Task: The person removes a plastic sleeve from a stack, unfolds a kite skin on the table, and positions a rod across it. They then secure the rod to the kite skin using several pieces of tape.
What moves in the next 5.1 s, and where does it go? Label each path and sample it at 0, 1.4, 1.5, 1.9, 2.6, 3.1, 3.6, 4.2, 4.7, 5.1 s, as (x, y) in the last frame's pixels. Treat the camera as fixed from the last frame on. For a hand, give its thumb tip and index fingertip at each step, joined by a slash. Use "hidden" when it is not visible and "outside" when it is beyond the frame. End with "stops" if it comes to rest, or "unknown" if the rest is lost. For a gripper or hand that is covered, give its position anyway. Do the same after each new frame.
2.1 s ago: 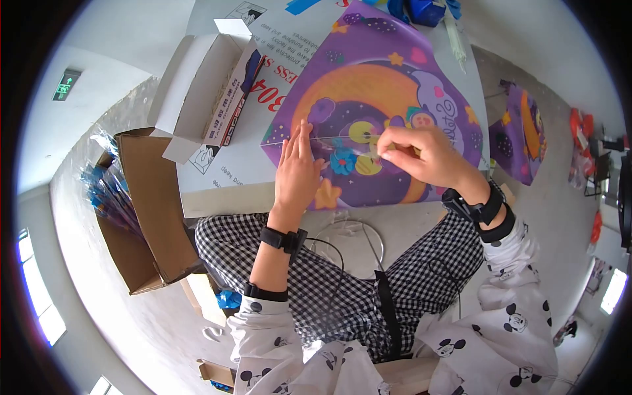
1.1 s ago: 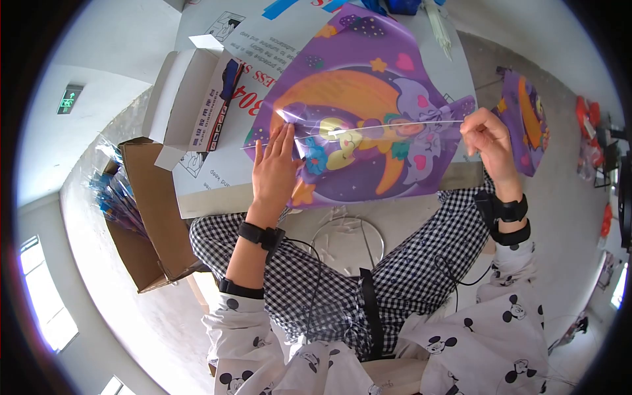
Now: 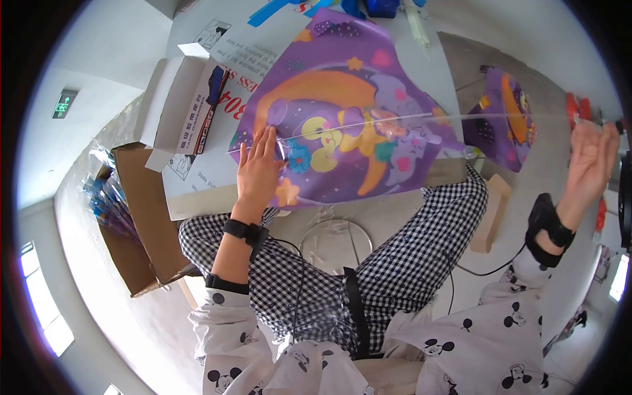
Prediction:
long clear tape strip: (425, 118) (558, 232) (551, 242) (505, 292) (506, 303) (506, 312) (445, 290) (446, 249) (402, 260) (350, 263)
left hand: (280, 163)/(271, 129) (384, 230)/(382, 151) (400, 237)/(400, 159) (416, 272)/(431, 233) (451, 272)/(454, 206) (394, 292)/(403, 277) (334, 313)/(337, 306) (316, 303)/(318, 297) (316, 303)/(318, 300) (336, 315)/(335, 309)

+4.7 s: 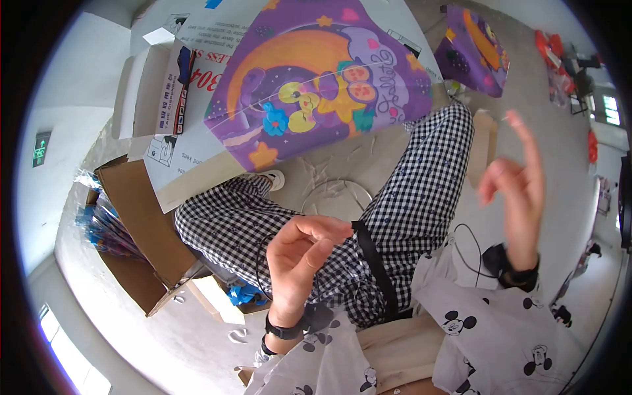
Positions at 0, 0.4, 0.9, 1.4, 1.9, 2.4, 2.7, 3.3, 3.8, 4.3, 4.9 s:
long clear tape strip: (415, 163) (356, 189) (353, 160) (358, 158) (357, 156) (372, 162) (362, 172) (347, 164) (379, 201) (364, 180) (347, 145)
left hand: (329, 240)/(330, 239) (354, 256)/(352, 249) (367, 245)/(354, 250) (358, 231)/(356, 228) (361, 238)/(349, 235) (318, 242)/(318, 241) (296, 239)/(288, 237) (213, 252)/(203, 232) (201, 256)/(186, 237) (198, 234)/(200, 216) (185, 197)/(198, 191)
right hand: (494, 165)/(504, 115) (370, 234)/(378, 172) (368, 217)/(389, 156) (370, 217)/(396, 151) (373, 218)/(400, 153) (384, 212)/(415, 154) (376, 230)/(399, 161) (477, 160)/(470, 151) (522, 148)/(516, 149) (516, 137)/(508, 130) (510, 114)/(501, 105)

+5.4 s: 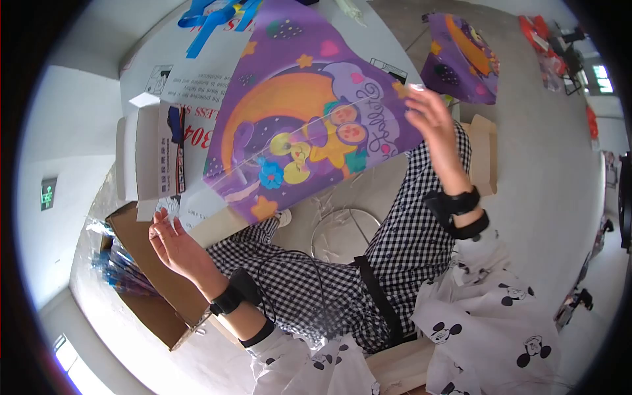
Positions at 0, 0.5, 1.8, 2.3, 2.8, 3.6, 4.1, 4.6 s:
purple cartoon kite skin: (298, 117) (307, 108) (303, 106) (276, 117) (292, 119) stops
long clear tape strip: (291, 140) (304, 122) hidden hidden hidden hidden hidden hidden
thin white kite rod: (294, 130) (302, 123) (281, 113) (256, 127) (286, 134) (320, 116) (417, 44) (265, 217)
left hand: (155, 228)/(158, 224) (197, 171)/(200, 173) (217, 143)/(219, 137) (228, 148)/(222, 130) (244, 167)/(214, 153) (248, 167)/(220, 150) (245, 167)/(219, 147) (207, 248)/(220, 212)
right hand: (409, 114)/(414, 87) (372, 119)/(395, 78) (292, 112)/(288, 78) (236, 140)/(238, 116) (262, 119)/(266, 102) (418, 50)/(418, 52) (527, 67)/(527, 67) (473, 183)/(472, 160)

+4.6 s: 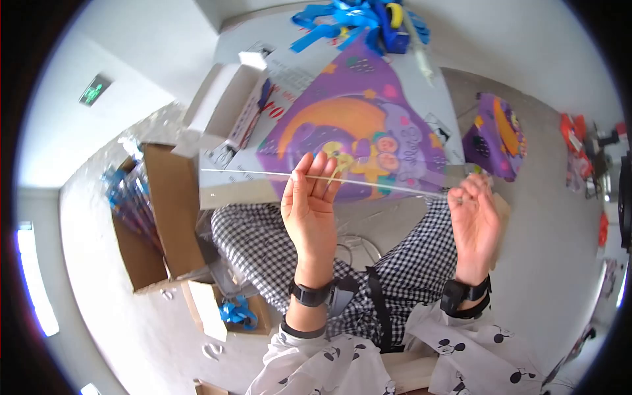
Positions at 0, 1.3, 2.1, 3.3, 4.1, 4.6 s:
thin white kite rod: (336, 180) (164, 300) hidden (350, 170) (343, 161) (347, 163)
left hand: (291, 175)/(311, 156) (172, 307)/(192, 294) (193, 308)/(200, 300) (215, 332)/(216, 332) (224, 335)/(224, 333) (220, 335)/(219, 338)
right hand: (485, 192)/(486, 180) (226, 317)/(209, 288) (243, 253)/(245, 237) (364, 188)/(358, 188) (367, 195)/(362, 190) (368, 194)/(363, 190)

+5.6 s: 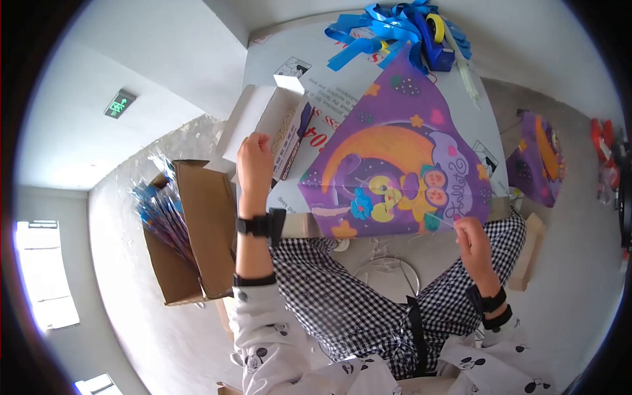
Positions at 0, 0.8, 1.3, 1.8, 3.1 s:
thin white kite rod: (415, 207) (503, 146) (464, 50) hidden (502, 94)
left hand: (264, 143)/(266, 139) (273, 145)/(273, 149) (271, 147)/(270, 148) (207, 224)/(205, 231) (236, 217)/(234, 218)
right hand: (460, 230)/(458, 228) (527, 185)/(528, 184) (470, 79)/(473, 77) (486, 142)/(487, 133) (510, 125)/(513, 128)

